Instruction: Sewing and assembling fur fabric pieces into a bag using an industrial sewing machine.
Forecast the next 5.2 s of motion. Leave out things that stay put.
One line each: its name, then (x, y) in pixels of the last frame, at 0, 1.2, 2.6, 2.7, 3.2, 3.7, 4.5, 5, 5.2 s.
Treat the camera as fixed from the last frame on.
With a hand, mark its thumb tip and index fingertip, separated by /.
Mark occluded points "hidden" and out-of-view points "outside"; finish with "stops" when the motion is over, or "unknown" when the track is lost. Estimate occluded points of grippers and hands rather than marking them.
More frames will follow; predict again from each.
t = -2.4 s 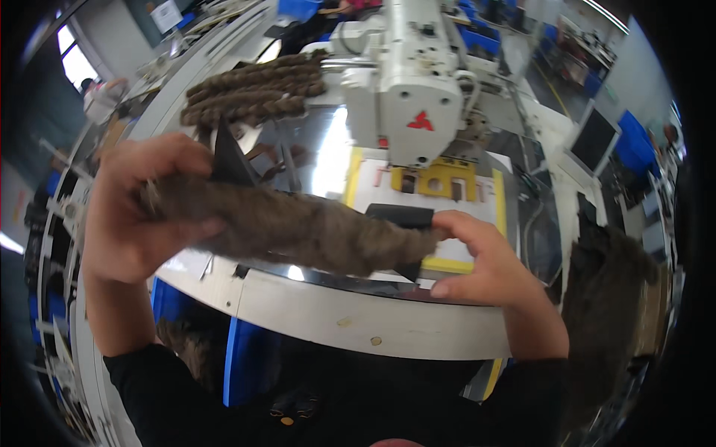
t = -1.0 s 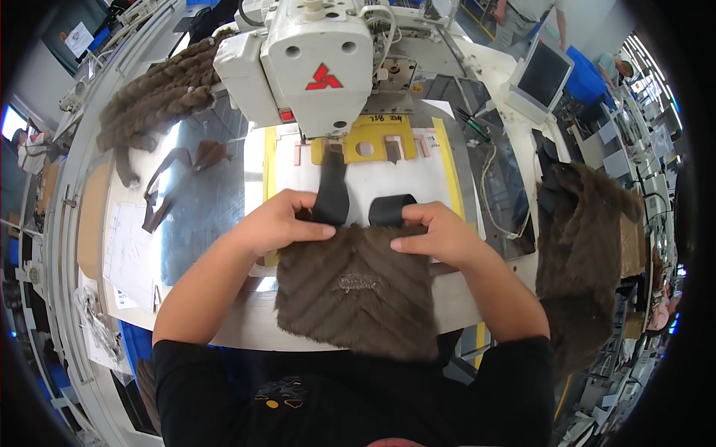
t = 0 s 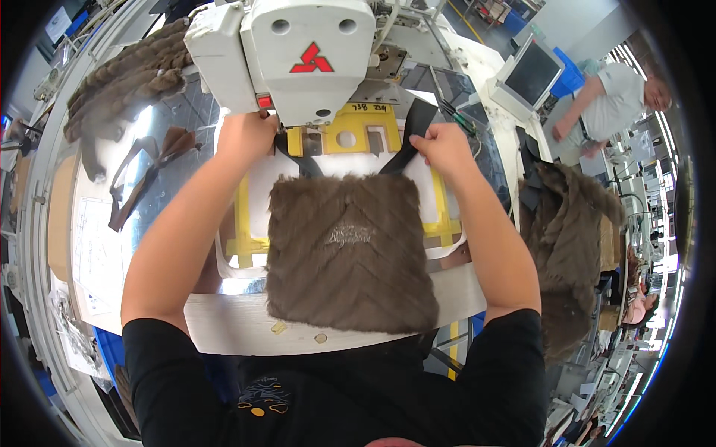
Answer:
brown fur panel with black straps: (349, 253) (356, 244) (344, 231) (344, 233) (341, 242) (349, 243) (362, 229) stops
left hand: (275, 119)/(267, 120) (283, 194)/(272, 172) (274, 163)/(273, 143) (274, 165)/(273, 143) (268, 175)/(269, 151) (274, 174)/(278, 153) (281, 173)/(283, 158) (281, 168)/(281, 153) (281, 167)/(280, 157)
right hand: (410, 141)/(426, 153) (420, 186)/(421, 172) (400, 159)/(403, 145) (401, 160)/(402, 147) (401, 161)/(399, 142) (407, 160)/(403, 146) (415, 160)/(410, 145) stops

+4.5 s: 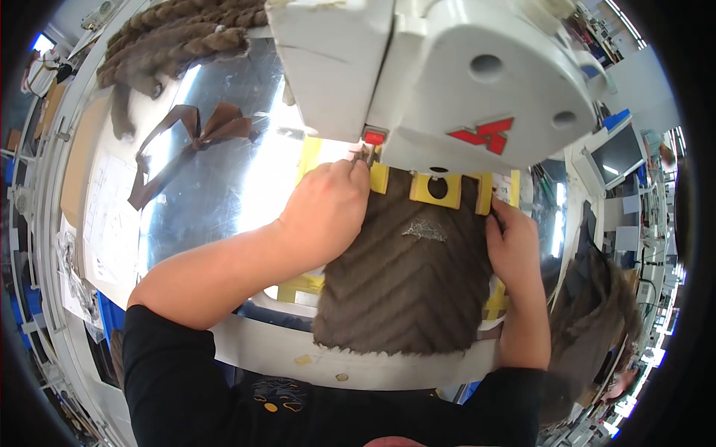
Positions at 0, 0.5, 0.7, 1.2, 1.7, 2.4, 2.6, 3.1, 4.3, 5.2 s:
brown fur panel with black straps: (412, 266) (409, 265) (407, 266) (407, 257) (400, 249) (408, 248) (404, 250) (460, 304) stops
bundle of brown ribbon strips: (185, 140) (185, 140) (185, 140) (157, 149) (121, 189) stops
braided brown fur handle: (121, 110) (121, 110) (121, 110) (121, 110) (121, 110) (101, 81) (48, 117) (396, 439) (433, 286) (346, 255)
white stuffing tuft: hidden hidden hidden hidden (135, 137) (116, 85) hidden hidden (309, 253) (169, 37)
left hand: (349, 194)/(355, 176) (350, 188)/(354, 169) (350, 186)/(351, 171) (211, 138)/(208, 118) (114, 153)/(103, 164) (112, 99)/(113, 80) unknown
right hand: (493, 219)/(493, 199) (490, 214)/(490, 195) (491, 214)/(490, 195) (490, 211)/(490, 189) (485, 200)/(485, 181) (490, 196)/(492, 185) (489, 199)/(490, 186) (433, 355)/(461, 272) (441, 300)/(449, 272) (419, 297)/(438, 273)

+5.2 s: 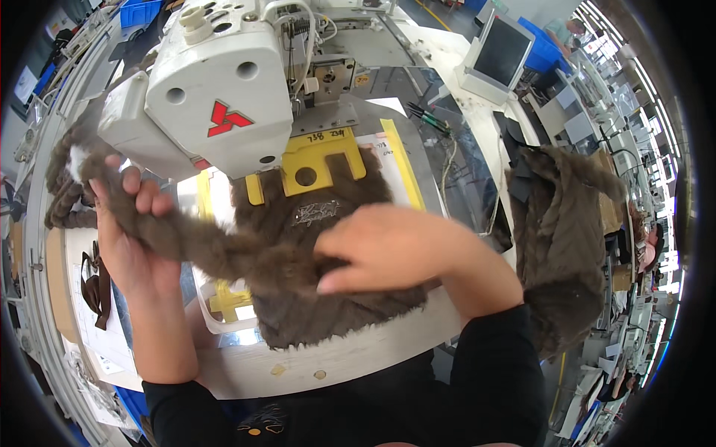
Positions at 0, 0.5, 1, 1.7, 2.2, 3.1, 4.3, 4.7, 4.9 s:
braided brown fur handle: (218, 251) (309, 308) (308, 306) (317, 306) (315, 308) (316, 311) (312, 310) (320, 313) (317, 315)
green-handled thread snips: (428, 117) (432, 123) (364, 163) (339, 221) (342, 221) (342, 225) (352, 203) (350, 225) (345, 228)
white stuffing tuft: (77, 163) (298, 213) (272, 199) (290, 223) (291, 220) (296, 220) (274, 215) (282, 218) (290, 221)
left hand: (95, 188)/(120, 157) (279, 235)/(286, 213) (275, 226)/(281, 206) (288, 251)/(296, 219) (288, 247)/(297, 216) (296, 248)/(294, 238) (276, 251)/(294, 231) (289, 250)/(299, 228) (294, 248)/(302, 224)
right hand: (330, 272)/(348, 245) (438, 121)/(436, 114) (359, 169)/(350, 160) (309, 238)/(314, 223) (319, 236)/(320, 220) (317, 239)/(324, 225) (334, 218)/(331, 199) (322, 237)/(327, 220) (318, 239)/(326, 225)

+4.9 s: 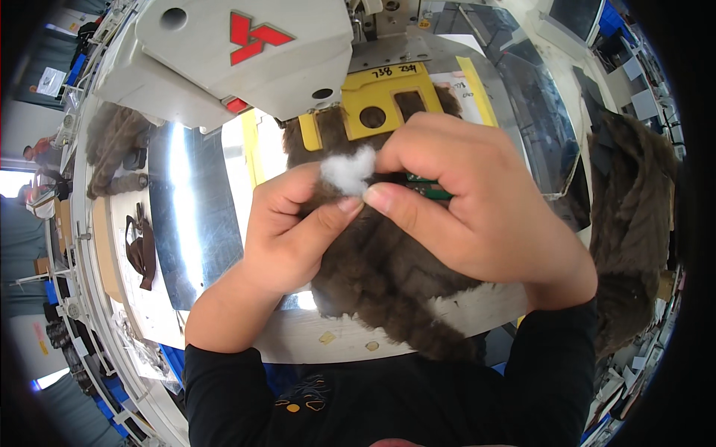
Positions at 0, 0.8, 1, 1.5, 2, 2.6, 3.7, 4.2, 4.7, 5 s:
green-handled thread snips: (421, 184) (421, 178) (413, 180) (418, 183) (424, 182) (428, 177) (434, 171) (433, 172) (434, 167) (459, 99)
white stuffing tuft: (348, 170) (348, 158) (349, 166) (349, 158) (350, 158) (353, 156) (353, 157) (356, 159) (360, 156) (366, 136)
left hand: (352, 204)/(363, 175) (352, 197)/(357, 182) (353, 199)/(345, 194) (348, 196)/(329, 206) (349, 197)/(332, 202) (352, 199)/(336, 202) (364, 212)/(368, 193) (366, 212)/(369, 193) (369, 212)/(360, 213) (366, 207)/(368, 191)
right hand: (383, 195)/(394, 177) (386, 190)/(394, 170) (377, 190)/(390, 175) (383, 192)/(395, 172) (387, 187)/(399, 170) (390, 182)/(400, 167) (387, 183)/(399, 169) (393, 185)/(403, 173) (390, 173)/(402, 165) (410, 100)/(415, 113)

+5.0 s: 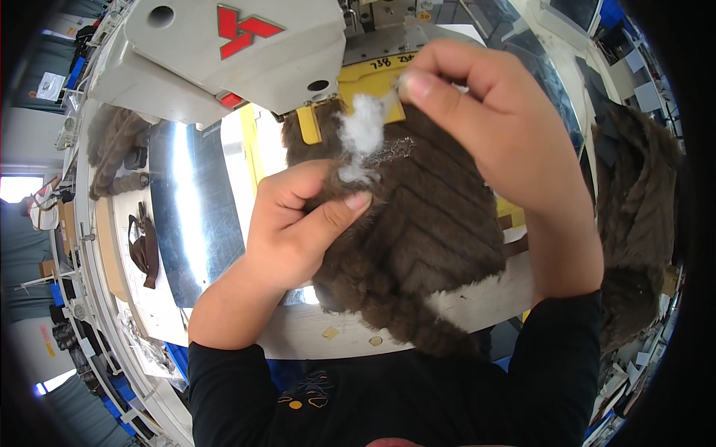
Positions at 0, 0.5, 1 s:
braided brown fur handle: (378, 296) (378, 295) (372, 282)
green-handled thread snips: (459, 87) (437, 114) hidden
white stuffing tuft: (364, 126) (389, 118) hidden
left hand: (365, 199)/(368, 183) (366, 202)/(369, 192) (348, 188)/(352, 162)
right hand: (408, 88)/(414, 102) (381, 137)/(383, 114) (553, 29)/(566, 11)

